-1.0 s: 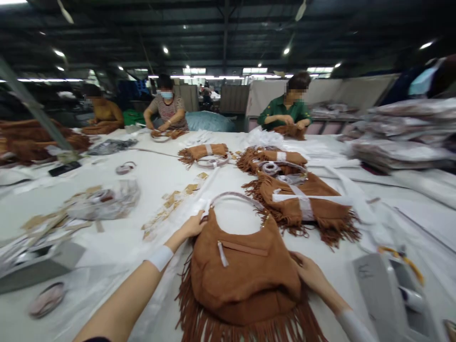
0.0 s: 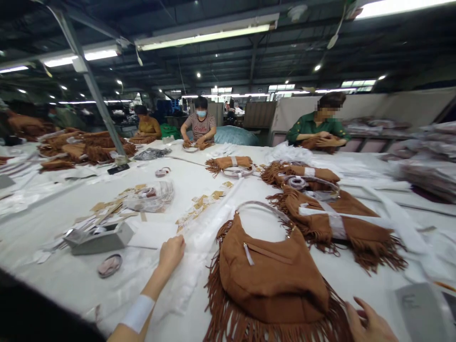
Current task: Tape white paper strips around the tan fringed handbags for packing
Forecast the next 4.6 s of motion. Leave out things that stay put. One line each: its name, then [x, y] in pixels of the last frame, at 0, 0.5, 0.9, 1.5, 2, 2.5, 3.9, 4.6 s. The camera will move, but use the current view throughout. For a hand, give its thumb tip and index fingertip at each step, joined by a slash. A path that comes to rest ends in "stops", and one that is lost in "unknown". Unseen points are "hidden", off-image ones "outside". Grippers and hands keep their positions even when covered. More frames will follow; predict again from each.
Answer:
left hand: [182, 243]/[182, 245] [246, 336]/[250, 304] outside outside [252, 337]/[262, 341] outside/[269, 334] [247, 332]/[246, 336] [245, 327]/[266, 328]
right hand: [349, 306]/[354, 299] outside/[298, 341] outside outside outside/[268, 335] outside/[265, 333] outside outside/[300, 338]

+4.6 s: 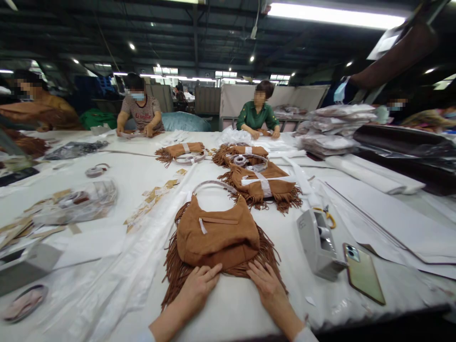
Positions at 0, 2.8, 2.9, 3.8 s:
white paper strip: hidden [234, 295] [233, 293] [225, 274]
right hand: [262, 281]/[245, 270] [226, 282]/[227, 268] [227, 284]/[231, 269] [237, 303]/[222, 288]

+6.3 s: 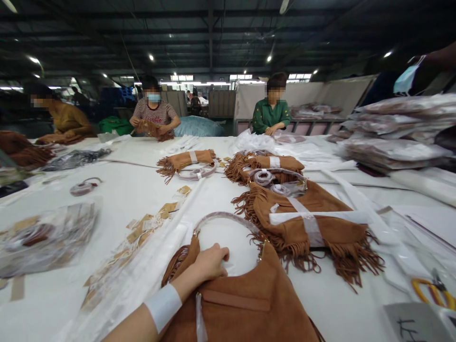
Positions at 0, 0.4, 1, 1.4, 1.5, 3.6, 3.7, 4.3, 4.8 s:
tan fringed handbag: [239, 314] outside outside outside outside outside outside outside outside
left hand: [225, 276]/[226, 261] [220, 272]/[219, 269] [218, 257]/[218, 255] [219, 276]/[220, 259] outside [146, 327]/[149, 339] [154, 323]/[161, 333] [150, 320]/[151, 330] [168, 327]/[173, 320]

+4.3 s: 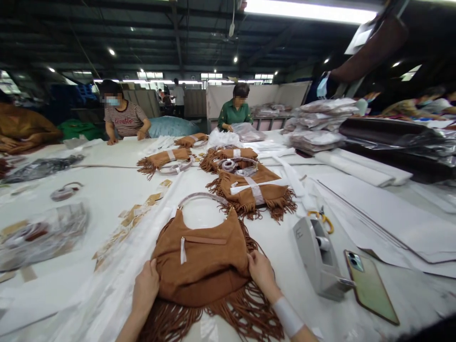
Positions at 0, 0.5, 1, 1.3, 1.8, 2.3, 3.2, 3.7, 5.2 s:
left hand: [154, 261]/[156, 268] [168, 242]/[171, 244] [163, 240]/[163, 249] [160, 245]/[158, 251] [224, 270]/[220, 266] [221, 247]/[208, 258] [213, 262]/[212, 265] [211, 264]/[215, 260] [195, 296]/[198, 285]
right hand: [251, 254]/[249, 260] [240, 246]/[245, 263] [237, 242]/[241, 249] [240, 241]/[243, 250] [229, 258]/[229, 258] [225, 253]/[225, 251] [220, 297]/[224, 281] [208, 317]/[207, 278] [214, 299]/[214, 276]

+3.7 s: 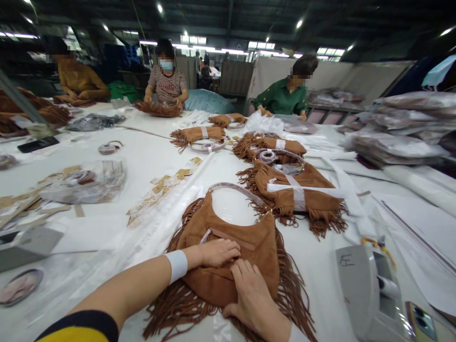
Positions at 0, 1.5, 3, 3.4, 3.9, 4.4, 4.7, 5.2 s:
left hand: [234, 260]/[239, 257] [215, 288]/[220, 278] [251, 305]/[253, 283] [251, 287]/[243, 283] [255, 294]/[245, 288] [252, 313]/[255, 286] [266, 314]/[264, 292] [261, 295]/[257, 294]
right hand: [226, 313]/[230, 274] [235, 300]/[239, 278] [268, 299]/[265, 279] [256, 316]/[260, 305] [277, 337]/[275, 336] [263, 305]/[266, 285] [280, 299]/[273, 292] [279, 295]/[270, 290]

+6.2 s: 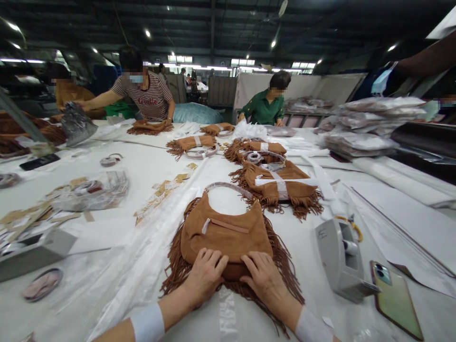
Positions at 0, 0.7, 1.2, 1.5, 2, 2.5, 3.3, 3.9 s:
left hand: [222, 276]/[227, 258] [233, 274]/[234, 265] [235, 274]/[227, 267] [194, 252]/[195, 242] [181, 242]/[176, 251] [227, 278]/[231, 266] [209, 271]/[208, 274] unknown
right hand: [244, 273]/[242, 258] [239, 273]/[241, 263] [244, 271]/[243, 264] [255, 267]/[248, 266] [250, 264]/[250, 262] [257, 269]/[255, 265] [258, 272]/[251, 274] [251, 273]/[234, 266]

